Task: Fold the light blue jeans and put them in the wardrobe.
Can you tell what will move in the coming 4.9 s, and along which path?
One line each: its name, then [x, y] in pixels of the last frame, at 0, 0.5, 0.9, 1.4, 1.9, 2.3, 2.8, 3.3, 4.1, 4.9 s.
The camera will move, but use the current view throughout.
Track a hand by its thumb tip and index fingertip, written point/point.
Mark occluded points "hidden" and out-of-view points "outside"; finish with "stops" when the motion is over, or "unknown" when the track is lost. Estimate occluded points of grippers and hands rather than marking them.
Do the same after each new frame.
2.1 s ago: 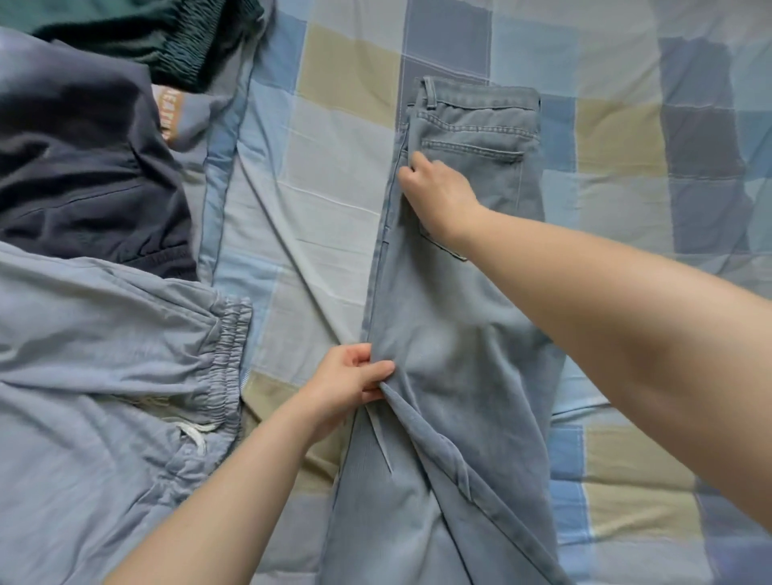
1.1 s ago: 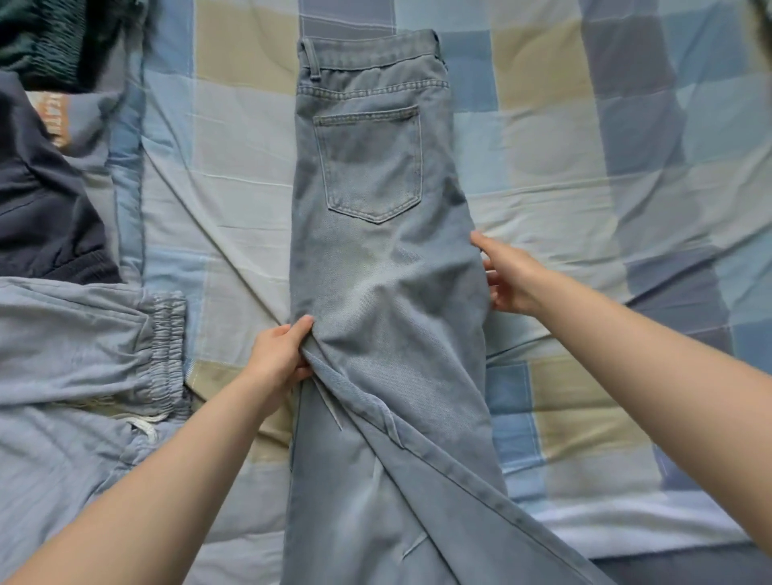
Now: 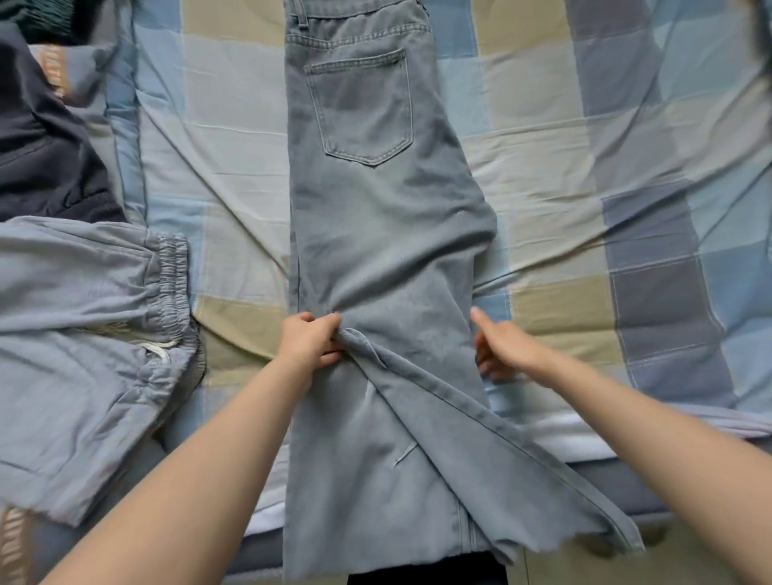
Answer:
light blue jeans: [386, 283] [401, 309] [395, 345] [389, 339] [392, 354] [388, 383] [380, 350] [380, 359] [381, 364] [393, 483]
left hand: [336, 322]/[329, 320] [362, 379]/[364, 395] [328, 396]/[337, 413] [352, 478]/[364, 476] [371, 551]/[372, 520] outside [300, 556]/[295, 557] [295, 393]/[288, 389] [319, 525]/[308, 507] outside
right hand: [472, 304]/[472, 350] [469, 508]/[483, 492] outside [461, 417]/[466, 434] [484, 467]/[475, 471] [482, 579]/[470, 556] [453, 539]/[454, 534] [460, 461]/[448, 477] [491, 565]/[488, 560] outside

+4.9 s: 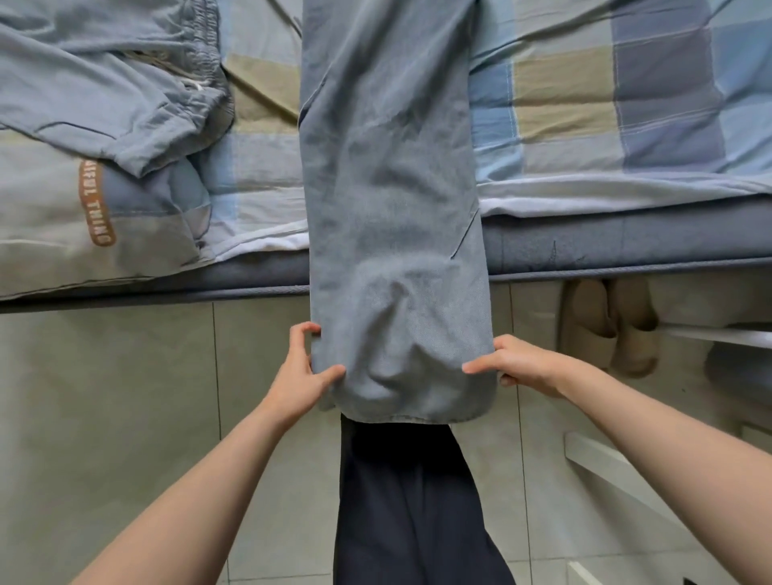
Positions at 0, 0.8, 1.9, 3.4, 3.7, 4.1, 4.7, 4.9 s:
light blue jeans: [392, 175] [389, 187] [391, 185] [388, 76] [388, 79] [390, 91] [408, 81] [396, 18]
left hand: [341, 368]/[324, 334] [327, 388]/[334, 384] [333, 399]/[344, 391] [323, 260]/[307, 242] [312, 275]/[296, 244] [300, 303]/[316, 262] [283, 301]/[281, 306] [279, 95]/[277, 121]
right hand: [461, 370]/[454, 363] [455, 379]/[450, 369] [481, 361]/[468, 365] [463, 241]/[464, 250] [473, 253]/[471, 261] [494, 266]/[486, 234] [556, 283]/[531, 293] [557, 74]/[550, 89]

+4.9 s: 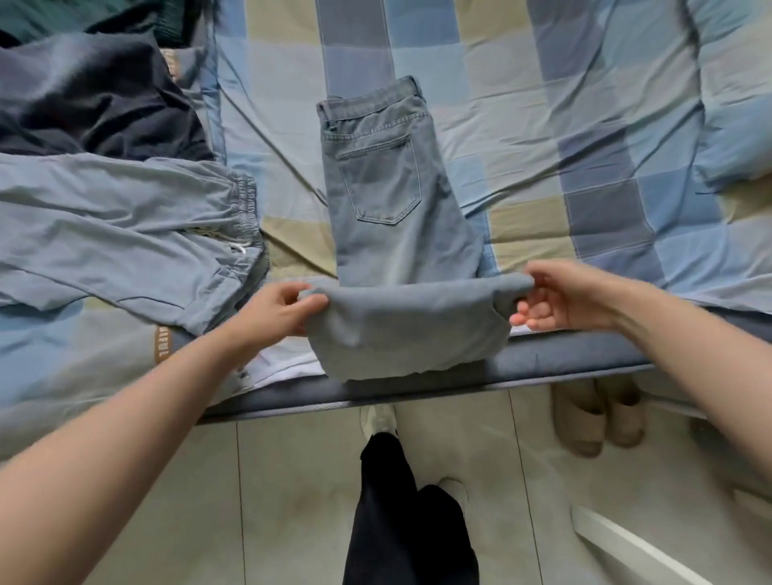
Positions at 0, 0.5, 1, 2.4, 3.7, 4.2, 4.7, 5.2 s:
light blue jeans: [404, 247] [395, 219] [398, 222] [411, 227] [397, 223] [396, 215] [394, 220] [393, 221]
left hand: [322, 300]/[320, 316] [346, 273]/[342, 273] [355, 304]/[357, 307] [441, 299]/[450, 306] [401, 216]/[396, 206] [324, 239]/[355, 225] [345, 262]/[371, 243] [358, 264]/[376, 259]
right hand: [520, 277]/[515, 292] [454, 253]/[458, 260] [456, 290]/[454, 283] [463, 238]/[478, 238] [482, 224]/[477, 230] [453, 225]/[424, 230] [450, 225]/[426, 224] [443, 230]/[418, 236]

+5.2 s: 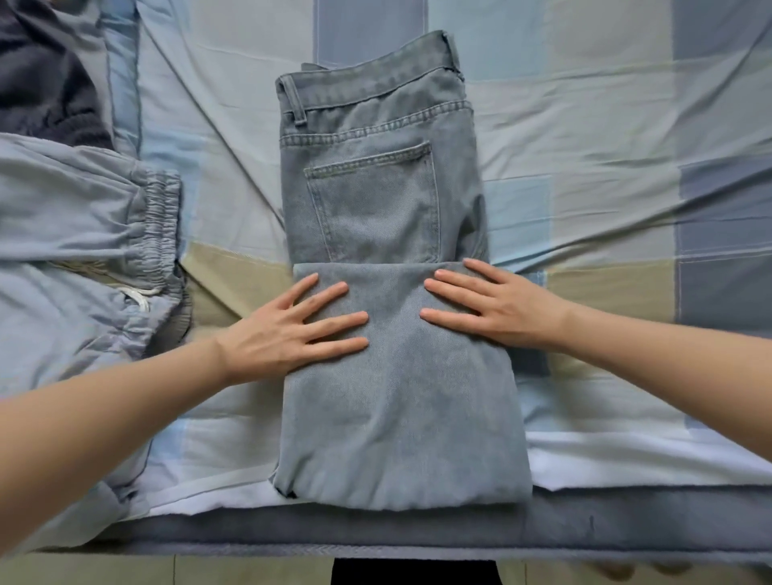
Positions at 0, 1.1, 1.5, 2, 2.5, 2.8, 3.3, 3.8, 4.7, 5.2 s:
light blue jeans: [392, 277] [375, 208] [372, 218] [378, 223] [375, 226] [393, 253] hidden hidden hidden hidden
left hand: [327, 345]/[359, 333] [280, 265]/[295, 276] [283, 218]/[269, 229] [282, 234]/[262, 247] [326, 256]/[267, 221] [321, 280]/[273, 234] unknown
right hand: [471, 303]/[430, 303] [497, 230]/[503, 247] [453, 166]/[462, 196] [476, 191]/[509, 164] [449, 231]/[467, 171] [484, 248]/[503, 188] unknown

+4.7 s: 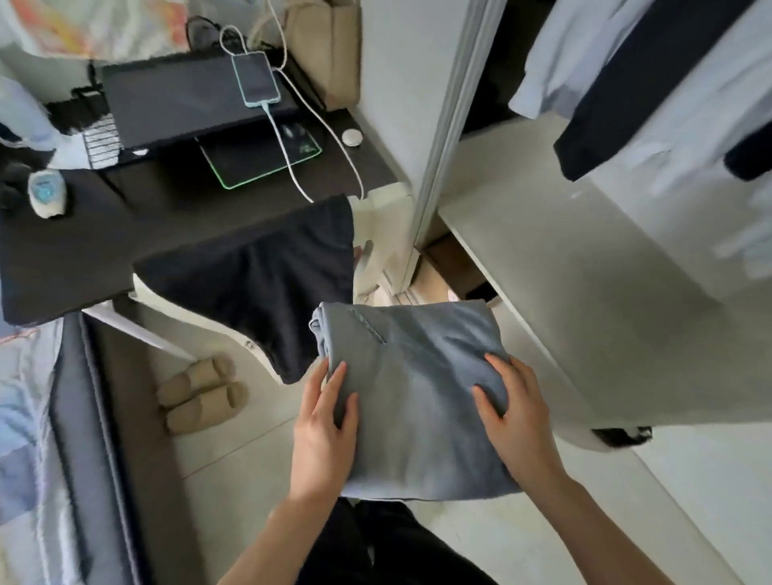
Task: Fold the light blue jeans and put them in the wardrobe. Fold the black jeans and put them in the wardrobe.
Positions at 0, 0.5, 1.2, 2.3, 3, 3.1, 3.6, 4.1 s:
light blue jeans: [416, 398] [547, 295] [588, 298] [582, 304] stops
black jeans: [271, 277] [271, 277] [271, 277] [271, 277] [280, 295] [281, 299] [284, 302] [284, 281]
left hand: [350, 396]/[344, 363] [503, 262]/[506, 244] [522, 299]/[541, 284] [444, 289]/[458, 275] [182, 233]/[187, 251] [185, 239]/[180, 266] [183, 266]/[172, 263] [156, 244]/[152, 236]
right hand: [474, 388]/[486, 357] [599, 307]/[630, 299] [560, 352]/[606, 331] [529, 314]/[543, 294] [302, 192]/[305, 191] [303, 191]/[320, 205] [319, 206]/[318, 207] [316, 178]/[321, 193]

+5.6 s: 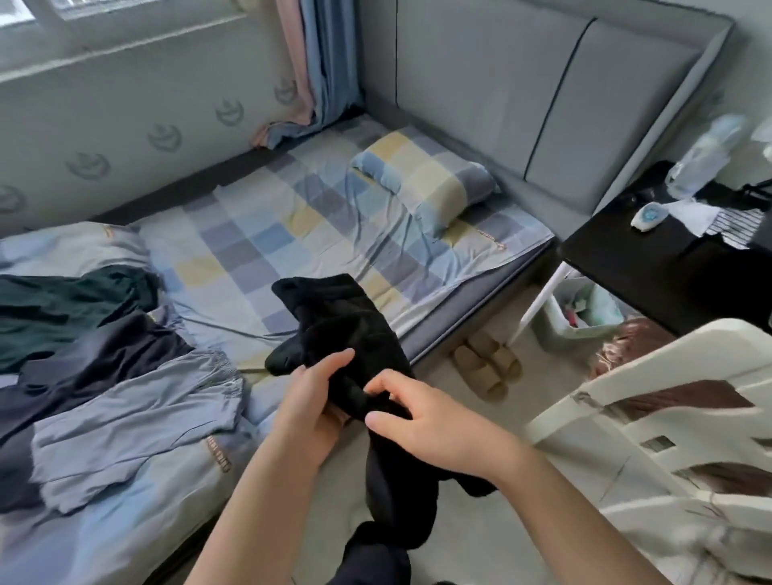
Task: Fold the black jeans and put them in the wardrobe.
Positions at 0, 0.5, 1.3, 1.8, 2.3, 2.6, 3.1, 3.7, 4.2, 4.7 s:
black jeans: [362, 362] [310, 295] [356, 314] [346, 262] [291, 243] [286, 258] [273, 247] [293, 293] stops
left hand: [360, 353]/[360, 348] [324, 318]/[307, 259] [220, 289]/[230, 287] [136, 223]/[143, 234] [137, 199]/[148, 205] [176, 244]/[185, 246] [156, 190]/[163, 198] [288, 326]/[272, 317] [293, 343]/[285, 333] [270, 411]/[260, 414]
right hand: [365, 419]/[357, 400] [276, 286]/[288, 271] [428, 185]/[412, 191] [426, 106]/[421, 113] [348, 128]/[340, 129] [331, 172]/[325, 174] [284, 138]/[285, 144] [347, 266]/[359, 263] [367, 270]/[369, 263] [313, 363]/[315, 363]

